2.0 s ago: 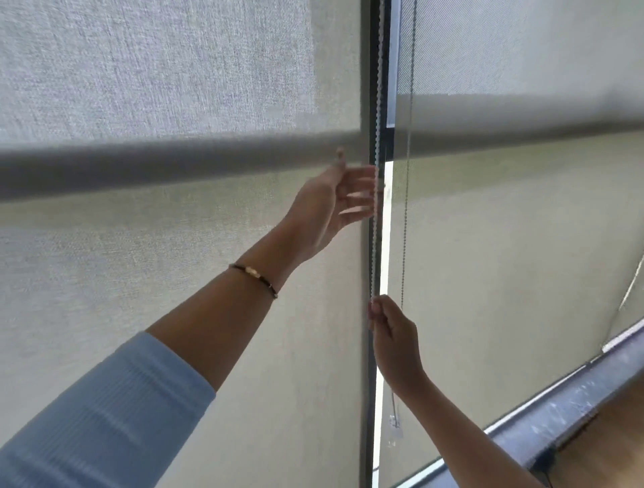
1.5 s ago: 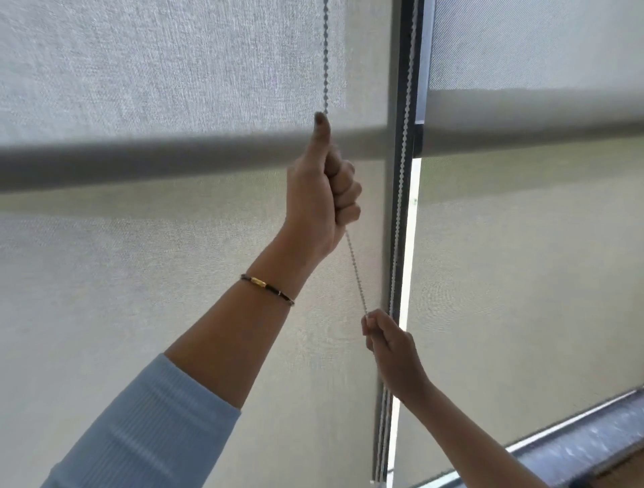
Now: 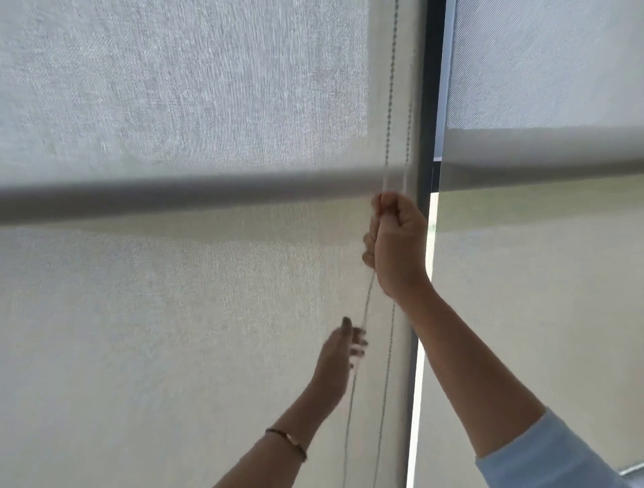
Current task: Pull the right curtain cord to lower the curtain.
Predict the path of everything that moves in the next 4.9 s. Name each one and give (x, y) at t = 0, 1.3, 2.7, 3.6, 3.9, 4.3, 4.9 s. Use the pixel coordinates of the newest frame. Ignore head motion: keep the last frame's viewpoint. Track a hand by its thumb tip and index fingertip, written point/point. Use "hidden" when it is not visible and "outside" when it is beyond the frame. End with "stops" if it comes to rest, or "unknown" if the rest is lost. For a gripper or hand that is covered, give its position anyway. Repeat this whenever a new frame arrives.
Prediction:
white beaded curtain cord: (380, 231) (360, 222) (374, 241) (354, 225) (382, 242) (360, 239) (364, 225)
beige roller curtain: (206, 241) (211, 230) (213, 215) (206, 175) (217, 191) (215, 170) (214, 118)
left hand: (350, 321)/(369, 342) (356, 165)/(349, 208) (322, 219)/(359, 239) (358, 23)/(359, 61) (379, 48)/(365, 74) (350, 179)/(348, 219) (360, 319)/(344, 356)
right hand: (383, 206)/(372, 214) (367, 371)/(348, 360) (370, 288)/(363, 308) (346, 373)/(346, 391) (340, 361)/(333, 375) (379, 249)/(350, 224) (379, 63)/(349, 67)

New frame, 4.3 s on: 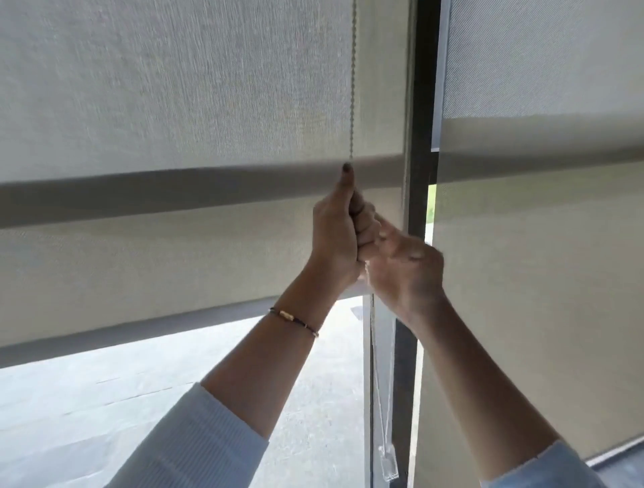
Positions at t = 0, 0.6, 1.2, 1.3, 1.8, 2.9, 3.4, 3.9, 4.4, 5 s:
white beaded curtain cord: (360, 236) (365, 221) (392, 228) (394, 229) (396, 228) (378, 226) (370, 227) (373, 227) (369, 226) (421, 218)
beige roller curtain: (201, 166) (198, 108) (196, 89) (198, 89) (197, 84) (191, 72) (193, 76) (191, 79) (191, 76) (108, 72)
left hand: (348, 172)/(347, 216) (361, 321)/(345, 358) (379, 360)/(362, 399) (380, 361)/(365, 402) (377, 368)/(362, 407) (376, 372)/(357, 411) (364, 375)/(357, 418) (369, 365)/(356, 404) (369, 352)/(365, 401) (176, 219)/(116, 162)
right hand: (380, 247)/(349, 220) (377, 44)/(344, 50) (390, 108)/(393, 100) (391, 111)/(395, 103) (395, 121)/(399, 114) (373, 146)/(361, 148) (409, 160)/(397, 163) (401, 178)/(389, 185) (405, 173)/(401, 160) (244, 207)/(253, 157)

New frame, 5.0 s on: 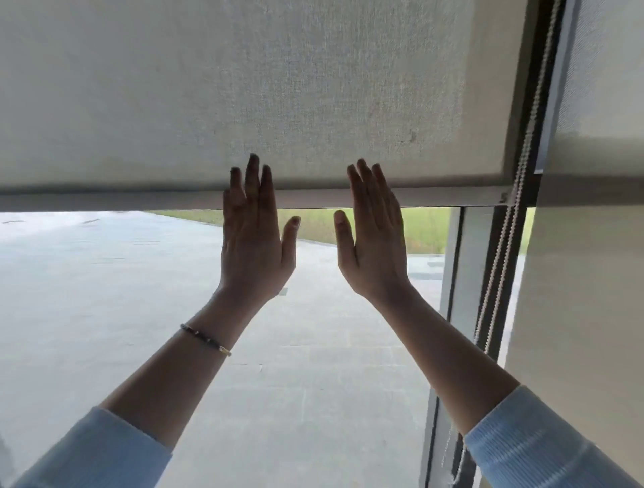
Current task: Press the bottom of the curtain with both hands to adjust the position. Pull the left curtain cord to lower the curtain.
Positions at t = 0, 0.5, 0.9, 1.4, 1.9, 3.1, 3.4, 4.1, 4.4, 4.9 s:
beige roller curtain: (262, 106) (32, 104) outside outside hidden hidden hidden hidden hidden hidden
left hand: (292, 215)/(260, 170) outside unknown
right hand: (343, 211)/(356, 171) outside outside outside outside outside outside outside outside outside

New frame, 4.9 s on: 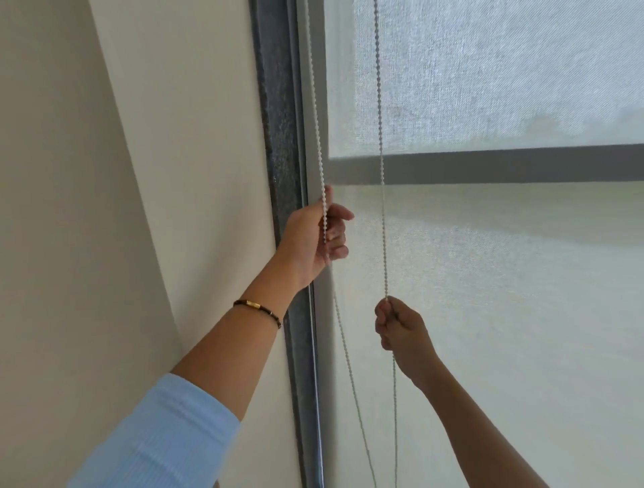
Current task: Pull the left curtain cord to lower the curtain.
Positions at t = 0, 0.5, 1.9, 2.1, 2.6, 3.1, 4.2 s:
white beaded curtain cord: (327, 236) (315, 250) (347, 267) (366, 291) (376, 261) (356, 247) (356, 249)
beige roller curtain: (483, 241) (522, 259) (558, 268) (557, 275) (572, 270) (575, 268) (635, 246)
left hand: (333, 189)/(353, 218) (312, 206)/(305, 257) (371, 445)/outside (377, 451)/outside (285, 188)/(337, 204) outside/(385, 6) (347, 213)/(344, 292)
right hand: (389, 319)/(385, 324) (409, 293)/(394, 297) (341, 163)/(320, 178) (362, 176)/(348, 203) (387, 320)/(379, 346) (375, 427)/(367, 447) (421, 215)/(369, 186)

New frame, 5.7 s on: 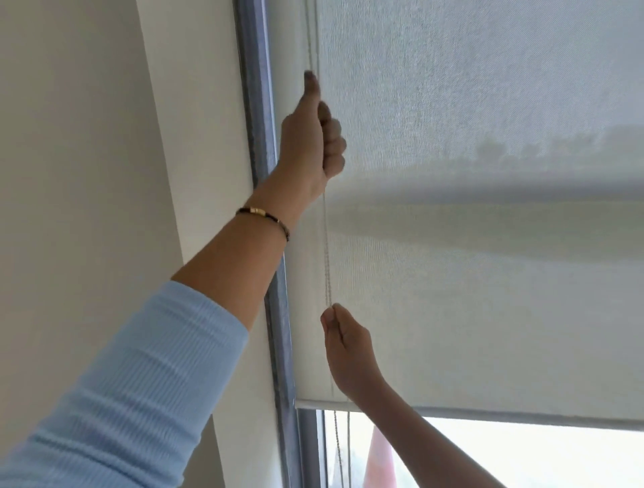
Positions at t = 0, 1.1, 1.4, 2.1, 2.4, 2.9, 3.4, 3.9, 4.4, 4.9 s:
beige roller curtain: (463, 211) (450, 179) (446, 174) (462, 154) (465, 145) (470, 135) (467, 125) (471, 105) (468, 99) (468, 98)
left hand: (312, 76)/(313, 123) (338, 334)/(328, 376) (345, 360)/(333, 403) (298, 140)/(346, 170) (307, 50)/(333, 87) (306, 34)/(304, 76) (301, 81)/(296, 130) (301, 148)/(295, 204) (298, 187)/(297, 240) (297, 203)/(298, 256)
right hand: (335, 320)/(331, 334) (328, 170)/(303, 177) (330, 213)/(320, 232) (339, 316)/(337, 331) (339, 346)/(335, 361) (338, 379)/(340, 399) (331, 403)/(327, 419) (319, 255)/(303, 266) (338, 270)/(328, 279) (345, 262)/(337, 277)

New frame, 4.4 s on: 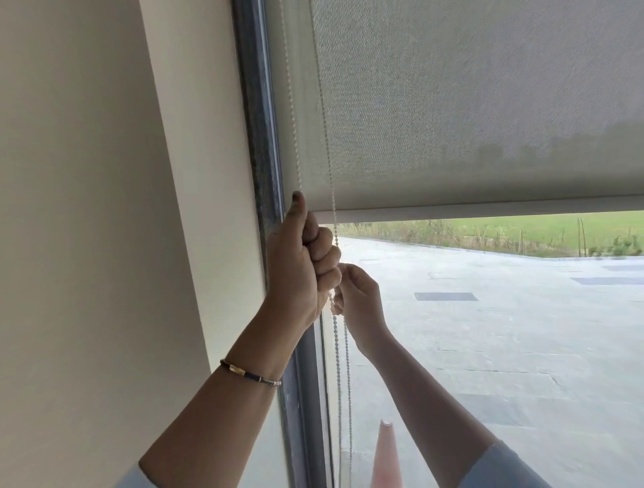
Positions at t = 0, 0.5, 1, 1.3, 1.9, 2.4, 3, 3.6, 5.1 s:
beige roller curtain: (458, 109) (457, 107) (457, 107) (456, 107) (452, 109) (450, 109) (449, 110) (453, 107) (470, 103)
left hand: (300, 195)/(300, 244) (299, 210)/(301, 260) (308, 221)/(308, 269) (308, 233)/(308, 279) (307, 233)/(307, 280) (304, 237)/(304, 283) (314, 237)/(315, 284) (311, 214)/(310, 264) (311, 199)/(311, 250)
right hand: (339, 273)/(330, 281) (346, 265)/(338, 279) (347, 260)/(337, 272) (349, 258)/(334, 262) (352, 264)/(337, 264) (351, 260)/(337, 261) (344, 269)/(337, 274) (349, 276)/(341, 283) (359, 283)/(349, 287)

